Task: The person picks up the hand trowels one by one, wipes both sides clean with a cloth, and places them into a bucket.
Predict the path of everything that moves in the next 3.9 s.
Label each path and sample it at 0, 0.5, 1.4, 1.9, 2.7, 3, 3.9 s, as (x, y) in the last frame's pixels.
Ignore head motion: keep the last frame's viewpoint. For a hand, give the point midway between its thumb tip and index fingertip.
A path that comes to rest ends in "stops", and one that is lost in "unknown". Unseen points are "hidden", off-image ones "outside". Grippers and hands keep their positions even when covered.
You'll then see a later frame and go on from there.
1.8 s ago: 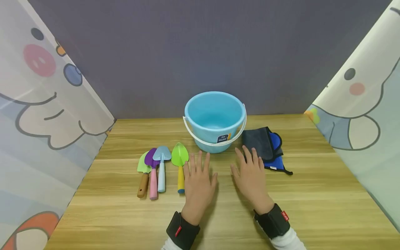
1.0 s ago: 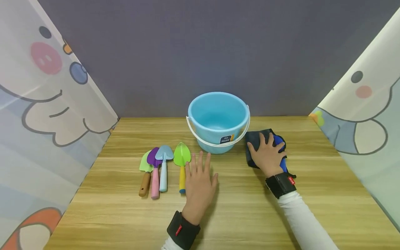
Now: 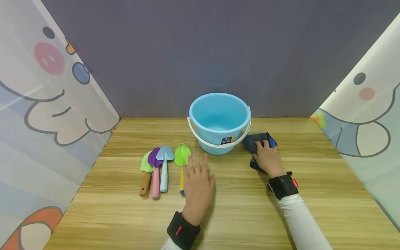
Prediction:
green trowel with yellow handle: (182, 164) (182, 164) (185, 165) (184, 158) (178, 147) (183, 143) (212, 136)
left hand: (209, 167) (187, 169) (184, 177) (181, 167) (176, 158) (180, 156) (208, 149)

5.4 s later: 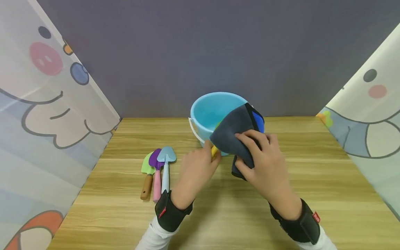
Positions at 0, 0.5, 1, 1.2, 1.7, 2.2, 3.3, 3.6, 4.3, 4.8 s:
green trowel with yellow handle: (215, 148) (218, 155) (218, 154) (218, 154) (219, 153) (221, 153) (224, 151) (226, 149) (229, 148) (230, 148)
dark grey and blue cloth: (238, 135) (232, 138) (235, 137) (235, 138) (236, 138) (238, 137) (243, 135) (246, 135) (254, 131) (262, 127)
left hand: (214, 155) (216, 163) (219, 161) (219, 161) (219, 161) (221, 160) (225, 157) (224, 159) stops
right hand: (240, 146) (230, 149) (230, 148) (230, 149) (228, 147) (233, 145) (238, 142) (241, 139) (249, 134) (257, 130)

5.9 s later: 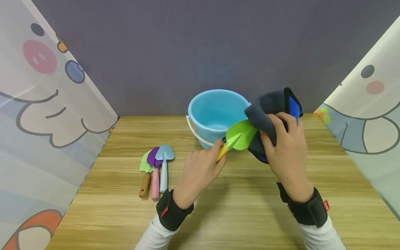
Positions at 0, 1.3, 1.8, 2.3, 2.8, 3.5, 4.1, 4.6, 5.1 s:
green trowel with yellow handle: (227, 147) (224, 138) (223, 138) (223, 147) (223, 150) (223, 154) stops
dark grey and blue cloth: (273, 120) (281, 119) (270, 123) (237, 135) (239, 135) (242, 137) (244, 137) (247, 136) (249, 136)
left hand: (221, 153) (220, 146) (221, 147) (224, 157) (224, 159) (223, 163) (225, 162) (227, 160) (227, 160)
right hand: (268, 122) (275, 120) (263, 131) (233, 147) (232, 144) (234, 146) (236, 147) (238, 146) (241, 145)

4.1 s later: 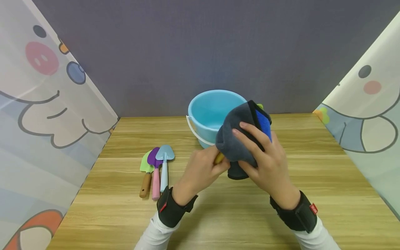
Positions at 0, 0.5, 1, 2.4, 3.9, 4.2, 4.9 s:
green trowel with yellow handle: (224, 153) (224, 153) (226, 152) (231, 149) (234, 151) (234, 152) (231, 150)
dark grey and blue cloth: (244, 135) (246, 135) (248, 134) (255, 131) (274, 121) (277, 119) (282, 117)
right hand: (235, 146) (237, 144) (240, 143) (251, 137) (270, 123) (274, 120) (277, 117)

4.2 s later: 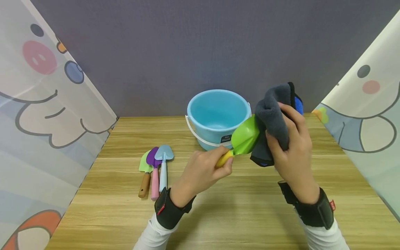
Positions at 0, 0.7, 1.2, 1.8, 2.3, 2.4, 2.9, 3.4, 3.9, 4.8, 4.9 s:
green trowel with yellow handle: (233, 152) (230, 150) (228, 150) (227, 149) (225, 144) (225, 142) (223, 140) (222, 140) (218, 140) (219, 146) (219, 146)
dark grey and blue cloth: (276, 120) (281, 118) (287, 116) (289, 116) (291, 116) (292, 116) (291, 117) (277, 123) (243, 135) (239, 135) (239, 135)
left hand: (229, 161) (226, 159) (225, 158) (224, 157) (222, 153) (221, 151) (220, 146) (220, 145) (218, 142) (221, 149) (220, 148)
right hand: (273, 121) (276, 118) (282, 115) (284, 114) (286, 114) (287, 114) (287, 116) (270, 127) (239, 145) (231, 143) (231, 143)

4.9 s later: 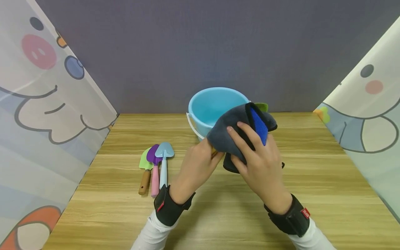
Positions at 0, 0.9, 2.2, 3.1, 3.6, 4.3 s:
green trowel with yellow handle: (221, 144) (220, 142) (221, 141) (224, 137) stops
dark grey and blue cloth: (241, 133) (242, 132) (245, 130) (252, 127) (259, 124) (272, 121)
right hand: (233, 141) (234, 139) (238, 136) (246, 131) (252, 128) (266, 121)

